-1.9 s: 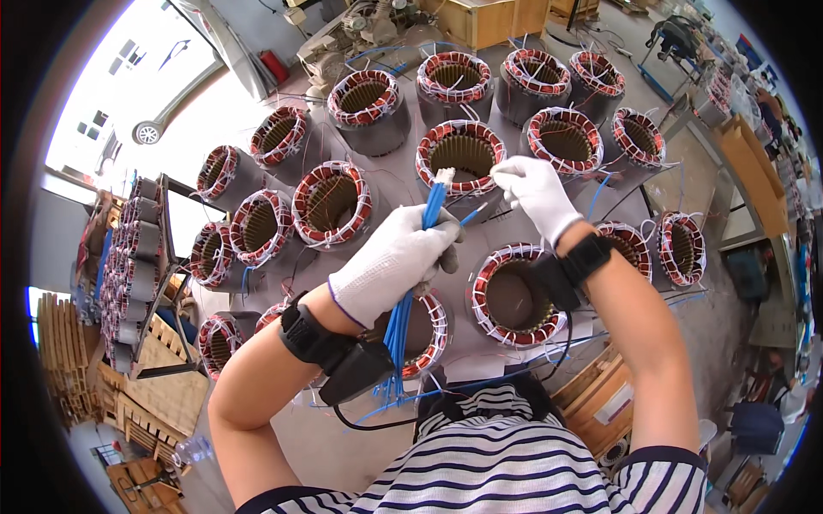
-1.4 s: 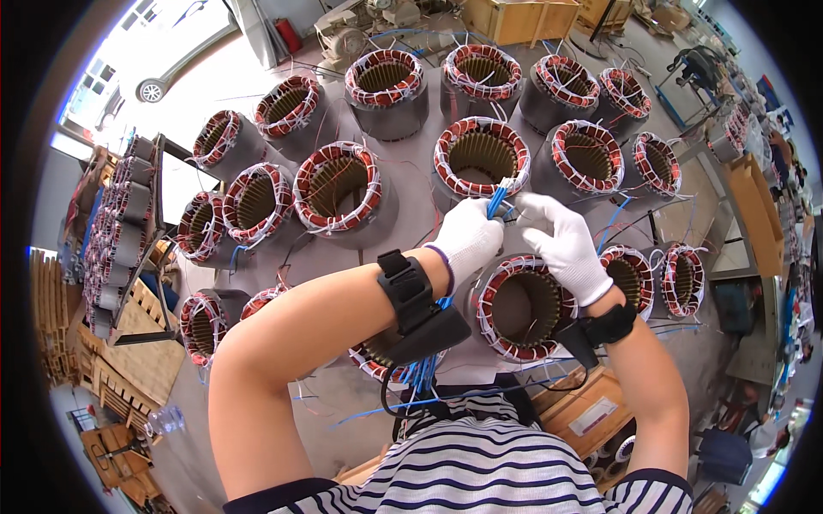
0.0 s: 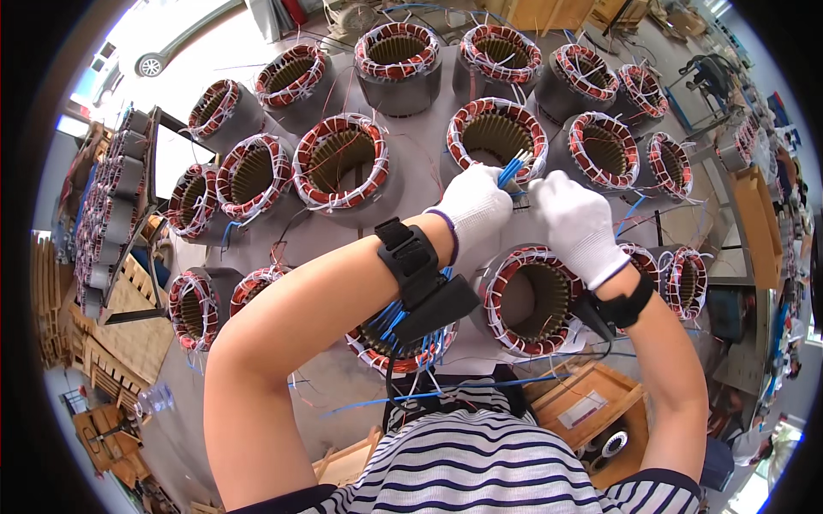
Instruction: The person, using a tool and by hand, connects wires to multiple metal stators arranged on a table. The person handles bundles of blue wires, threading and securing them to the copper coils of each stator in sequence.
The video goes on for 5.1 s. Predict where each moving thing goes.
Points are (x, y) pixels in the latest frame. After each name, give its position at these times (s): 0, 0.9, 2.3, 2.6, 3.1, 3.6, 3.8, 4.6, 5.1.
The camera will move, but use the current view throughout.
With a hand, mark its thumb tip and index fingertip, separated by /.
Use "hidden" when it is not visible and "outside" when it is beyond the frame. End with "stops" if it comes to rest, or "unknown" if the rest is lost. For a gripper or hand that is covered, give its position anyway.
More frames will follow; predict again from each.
bundle of blue wires: (465, 238) (466, 229) (480, 240) (475, 229) (495, 235) (491, 284) (538, 433) (327, 433) (147, 240)
left hand: (501, 200)/(514, 199) (510, 193)/(518, 194) (517, 208)/(514, 207) (521, 194)/(516, 200) (549, 218)/(536, 208) (563, 264)/(593, 244) (575, 440)/(584, 428) (367, 454)/(368, 438) (165, 202)/(183, 212)
right hand: (540, 198)/(544, 203) (535, 189)/(540, 199) (542, 211)/(546, 221) (551, 196)/(551, 181) (552, 198)/(552, 207) (634, 314)/(635, 273) (611, 436)/(625, 426) (374, 452)/(386, 440) (370, 191)/(371, 181)

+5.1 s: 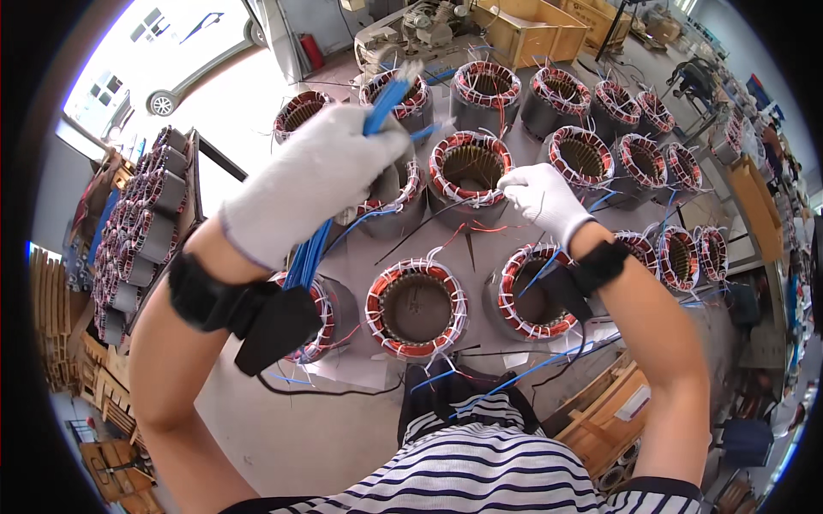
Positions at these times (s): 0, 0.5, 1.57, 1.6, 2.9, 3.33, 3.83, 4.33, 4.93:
bundle of blue wires: (341, 186) (400, 224) (408, 221) (409, 221) (474, 230) (469, 217) (476, 219) (451, 218) (475, 208)
single blue wire: (424, 131) (459, 201) (465, 201) (466, 201) hidden hidden hidden hidden hidden
left hand: (409, 142)/(406, 164) (446, 203)/(437, 220) (455, 205)/(448, 221) (456, 204)/(449, 220) (482, 229)/(494, 225) (476, 216)/(490, 213) (483, 218)/(490, 217) (470, 213)/(482, 213) (483, 211)/(491, 215)
right hand: (508, 192)/(501, 186) (508, 193)/(509, 195) (507, 205)/(511, 211) (509, 209)/(512, 216) (506, 216)/(500, 227) (503, 211)/(504, 222) (509, 212)/(508, 219) (499, 205)/(495, 223) (511, 222)/(515, 228)

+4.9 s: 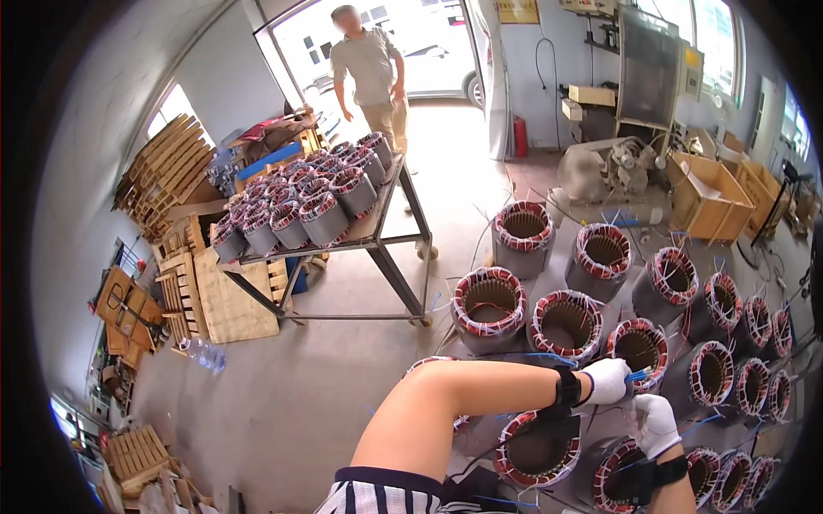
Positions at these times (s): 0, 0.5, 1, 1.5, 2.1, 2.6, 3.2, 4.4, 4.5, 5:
bundle of blue wires: (617, 382) (612, 388) (602, 375) (600, 388) (588, 378) outside (455, 484) (425, 391) (415, 390) (385, 468)
single blue wire: hidden hidden hidden hidden (612, 382) (575, 370) stops
left hand: (622, 388)/(625, 392) (617, 391)/(622, 394) (620, 383)/(623, 387) (616, 390)/(620, 391) (614, 378)/(611, 378) outside (469, 502)/(484, 495) (435, 426)/(455, 419) (425, 421)/(445, 413) (407, 478)/(413, 469)
right hand: (636, 405)/(637, 412) (639, 399)/(638, 406) (655, 393)/(661, 381) (633, 405)/(627, 411) (646, 422)/(651, 415) outside (509, 503)/(509, 496) (578, 433)/(570, 428) (580, 446)/(574, 440) outside

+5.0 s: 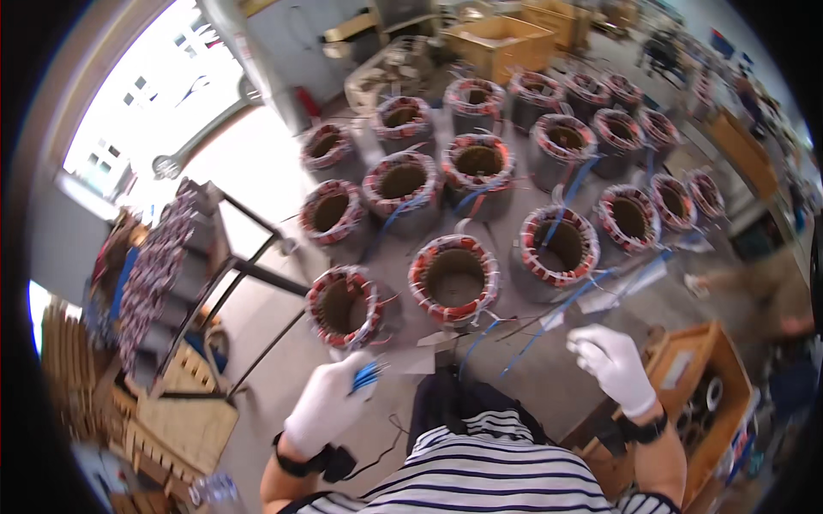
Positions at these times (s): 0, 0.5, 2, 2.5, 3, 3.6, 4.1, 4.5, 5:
bundle of blue wires: (350, 388) (429, 409) hidden (674, 327) (685, 166) (665, 73) (669, 71) (673, 72) (680, 83)
left hand: (374, 381)/(373, 371) (438, 412)/(433, 412) (612, 374)/(605, 383) (681, 327)/(682, 333) (687, 163)/(684, 166) (671, 76)/(670, 77) (675, 76)/(673, 77) (677, 76)/(676, 78) (684, 88)/(683, 90)
right hand: (582, 350)/(574, 347) (638, 399)/(627, 399) (711, 211)/(706, 213) (724, 174)/(721, 178) (718, 139)/(714, 141) (704, 100)/(702, 101) (703, 99)/(703, 100) (676, 99)/(672, 98) (693, 98)/(697, 98)

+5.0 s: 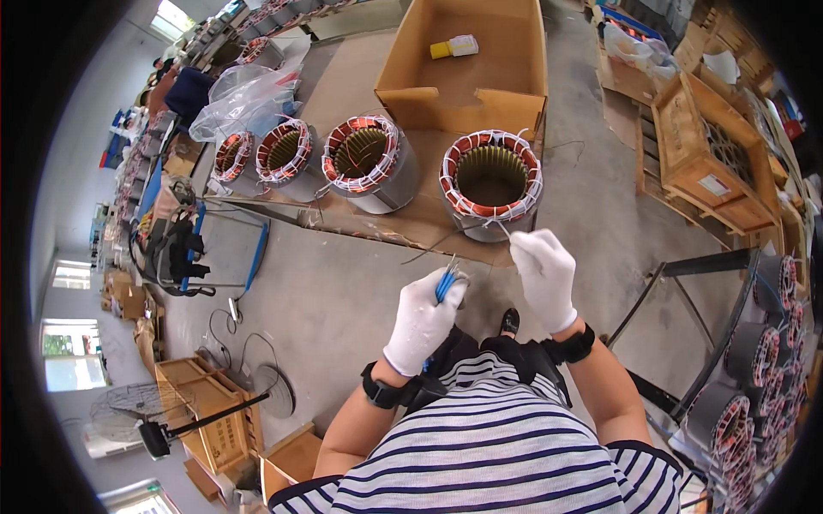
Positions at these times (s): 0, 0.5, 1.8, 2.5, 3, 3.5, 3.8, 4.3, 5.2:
bundle of blue wires: (435, 299) (487, 261) (486, 257) (484, 258) (482, 258) (458, 272) (400, 326) (298, 312) (313, 206)
single blue wire: hidden hidden hidden hidden hidden (503, 238) (479, 273) stops
left hand: (460, 284)/(464, 284) (505, 241)/(503, 247) (499, 243)/(499, 238) (500, 244)/(502, 236) (503, 241)/(503, 233) (476, 257)/(477, 232) (423, 329)/(435, 317) (310, 307)/(316, 298) (330, 199)/(337, 194)
right hand: (512, 252)/(513, 236) (529, 253)/(535, 220) (522, 233)/(520, 245) (532, 231)/(535, 220) (525, 265)/(523, 248) (550, 245)/(548, 225) (428, 319)/(421, 301) (329, 304)/(328, 301) (362, 214)/(359, 205)

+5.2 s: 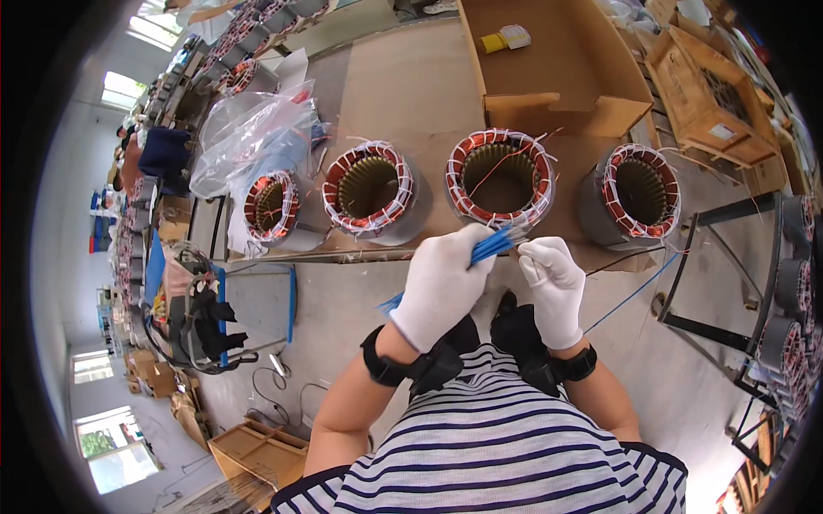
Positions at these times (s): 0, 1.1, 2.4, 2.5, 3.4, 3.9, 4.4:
bundle of blue wires: (460, 263) (455, 258) (461, 252) (461, 253) (418, 281) (373, 337) (312, 304)
single blue wire: hidden hidden hidden hidden (483, 250) (440, 278) (440, 278)
left hand: (486, 252)/(488, 243) (476, 255)/(491, 245) (481, 250)/(476, 256) (481, 251)/(476, 257) (439, 262)/(448, 241) (406, 339)/(412, 333) (329, 301)/(339, 296)
right hand: (524, 261)/(520, 251) (524, 247)/(523, 252) (525, 255)/(519, 260) (523, 255)/(519, 256) (508, 302)/(506, 292) (415, 334)/(404, 317) (402, 262)/(403, 255)

